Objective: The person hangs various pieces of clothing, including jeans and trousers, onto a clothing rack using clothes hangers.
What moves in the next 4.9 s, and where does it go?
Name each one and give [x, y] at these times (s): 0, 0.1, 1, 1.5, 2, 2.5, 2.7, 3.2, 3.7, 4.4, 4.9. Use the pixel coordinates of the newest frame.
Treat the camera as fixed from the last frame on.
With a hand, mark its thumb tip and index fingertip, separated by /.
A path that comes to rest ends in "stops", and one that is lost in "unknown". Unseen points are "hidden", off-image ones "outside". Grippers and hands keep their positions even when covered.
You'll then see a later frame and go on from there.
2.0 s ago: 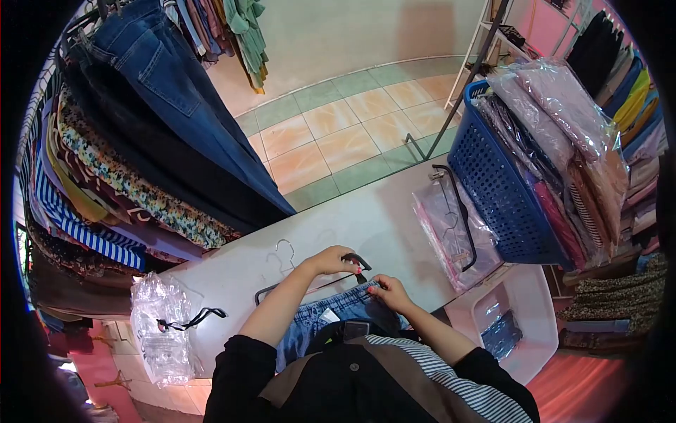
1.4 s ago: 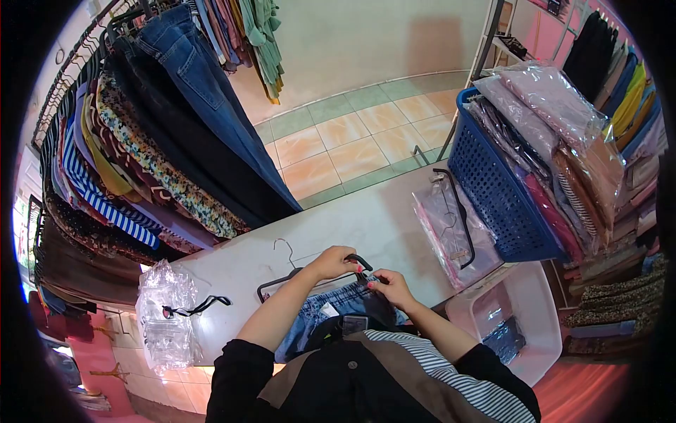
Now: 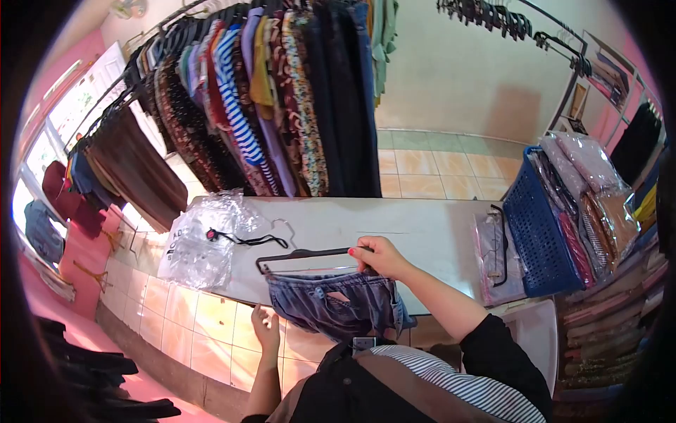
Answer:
light blue tiered denim skirt: [333, 307] [327, 309] [439, 140] [430, 95] [409, 86] [387, 84] [385, 84] [380, 99] stops
black clip hanger: [308, 256] [276, 272] hidden outside outside outside outside outside stops
left hand: [276, 316]/[259, 306] [268, 337]/[242, 327] [385, 258]/[353, 219] [414, 96]/[406, 96] [337, 265]/[322, 254] [337, 273]/[325, 260] [337, 274]/[325, 260] [338, 273]/[325, 258] [337, 278]/[321, 263] [382, 303]/[368, 286] [446, 333]/[441, 294]
right hand: [351, 252]/[360, 261] [318, 269]/[330, 277] unknown

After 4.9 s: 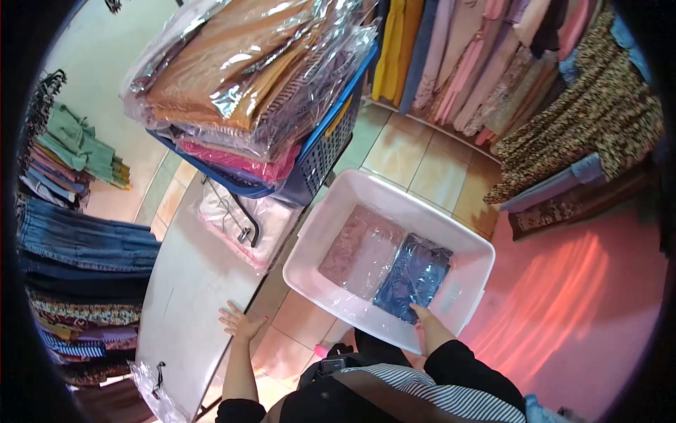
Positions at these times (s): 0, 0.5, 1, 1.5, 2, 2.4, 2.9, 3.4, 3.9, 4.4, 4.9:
blue jeans: [413, 278] [412, 277] [405, 274] [345, 298] [190, 346] [186, 331] [193, 330] [193, 330] [186, 303] [183, 293] [183, 293]
clear plastic garment bag: [413, 278] [414, 277] [410, 276] [357, 294] [209, 337] [192, 325] [202, 325] [203, 327] [175, 334] [141, 389] [149, 393]
left hand: [268, 321]/[225, 303] [266, 321]/[226, 303] [265, 321]/[225, 304] [292, 330]/[288, 308] [172, 367]/[162, 346] [168, 369]/[170, 369] [179, 364]/[185, 365] [180, 364]/[185, 363] [141, 362]/[143, 360] outside outside
right hand: [406, 306]/[414, 310] [407, 304]/[415, 305] [425, 288]/[427, 287] [386, 318]/[392, 316] [228, 384]/[228, 382] [219, 356]/[222, 354] [197, 301]/[199, 295] [186, 320]/[194, 303] [179, 287]/[179, 275] [147, 333]/[138, 328] [158, 396]/[149, 393]

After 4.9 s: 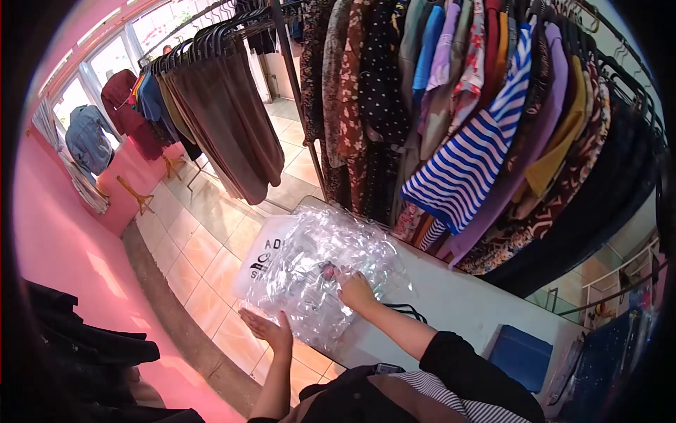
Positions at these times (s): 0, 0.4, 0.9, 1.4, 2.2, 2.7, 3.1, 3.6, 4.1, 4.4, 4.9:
blue jeans: [521, 357] [521, 357] [521, 357] [520, 363] [506, 364] [487, 379] [481, 377] [496, 373] [514, 369] [521, 367] outside
pink and black gadget with lanyard: [338, 276] [346, 278] [340, 275] [351, 289] stops
left hand: [278, 313]/[246, 308] [320, 313]/[299, 288] unknown
right hand: [341, 291]/[337, 270] [342, 281]/[343, 263] [348, 286]/[351, 263] [482, 366]/[518, 348] [536, 397]/[540, 386] [495, 410]/[510, 396] [514, 393]/[515, 386] [529, 380]/[527, 369] [548, 378]/[566, 369] [563, 390]/[573, 388] outside

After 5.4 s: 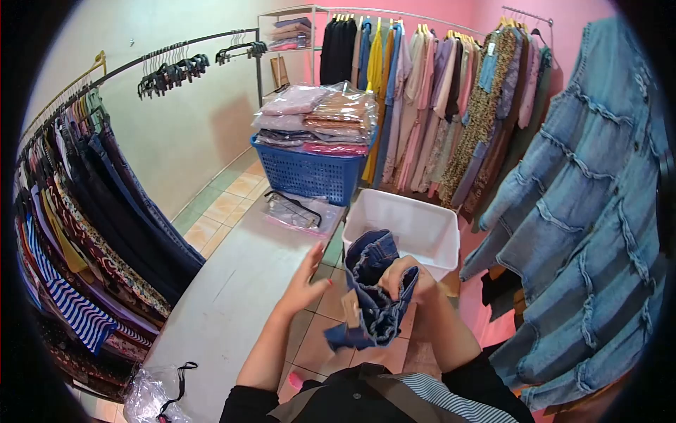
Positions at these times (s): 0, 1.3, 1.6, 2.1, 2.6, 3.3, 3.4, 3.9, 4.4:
blue jeans: [374, 291] [362, 311] [353, 314] [260, 278] [249, 275] [249, 275] [249, 275] [249, 275] [254, 295]
black clip hanger: hidden hidden hidden hidden [144, 81] [140, 77] [136, 72] [220, 209] [248, 260]
left hand: [330, 279]/[323, 249] [305, 308]/[296, 301] [282, 342]/[268, 336] [186, 266]/[176, 263] [219, 310]/[206, 300] [219, 314]/[204, 301] [219, 313]/[204, 299] [217, 309]/[207, 303] [208, 291]/[206, 294]
right hand: [411, 301]/[394, 297] [433, 274]/[434, 269] [425, 262]/[425, 253] [277, 204]/[279, 193] [236, 224]/[232, 216] [143, 71]/[147, 71] [140, 72]/[146, 71] [255, 189]/[254, 194] [237, 263]/[234, 253]

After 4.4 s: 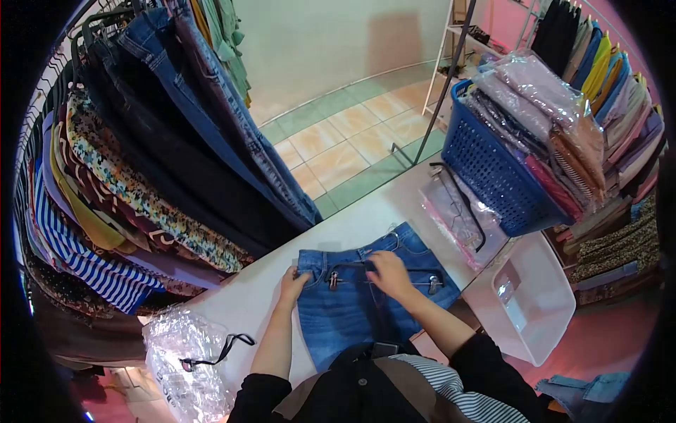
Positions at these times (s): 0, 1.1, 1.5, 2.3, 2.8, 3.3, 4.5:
blue jeans: [364, 301] [362, 303] [358, 297] [371, 294] [372, 295] [383, 290] [387, 293]
black clip hanger: [384, 269] [351, 246] [366, 229] [356, 231] [356, 235] [365, 228] [364, 230]
left hand: [309, 274]/[304, 271] [312, 282]/[312, 274] [310, 277]/[305, 273] [379, 241]/[376, 223] [396, 236]/[391, 223] [398, 242]/[386, 229] [404, 237]/[399, 233]
right hand: [370, 273]/[372, 258] [325, 268]/[328, 259] [318, 263]/[317, 252] [416, 232]/[414, 226] [404, 230]/[398, 232] [411, 241]/[407, 234] [417, 257]/[417, 250]

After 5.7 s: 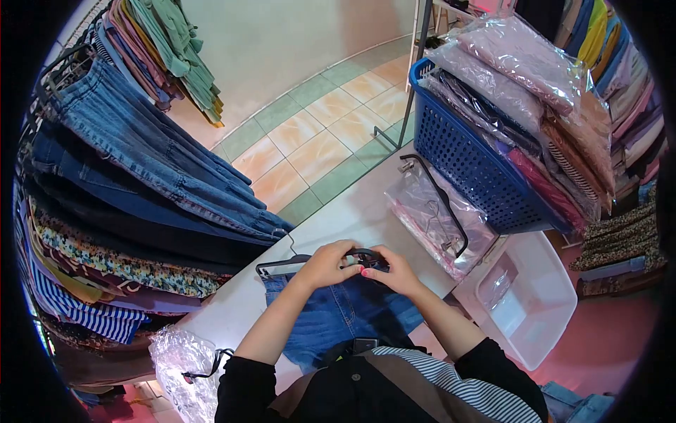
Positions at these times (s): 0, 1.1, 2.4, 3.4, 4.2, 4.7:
blue jeans: [340, 314] [369, 327] [398, 241] [195, 106] [163, 152] [163, 152]
black clip hanger: [312, 259] [358, 344] hidden hidden hidden hidden
left hand: [361, 267]/[360, 247] [315, 351]/[317, 342] [379, 336]/[383, 321] [258, 337]/[243, 324] [259, 335]/[246, 323] [306, 320]/[288, 303]
right hand: [364, 271]/[370, 259] [463, 331]/[454, 337] unknown

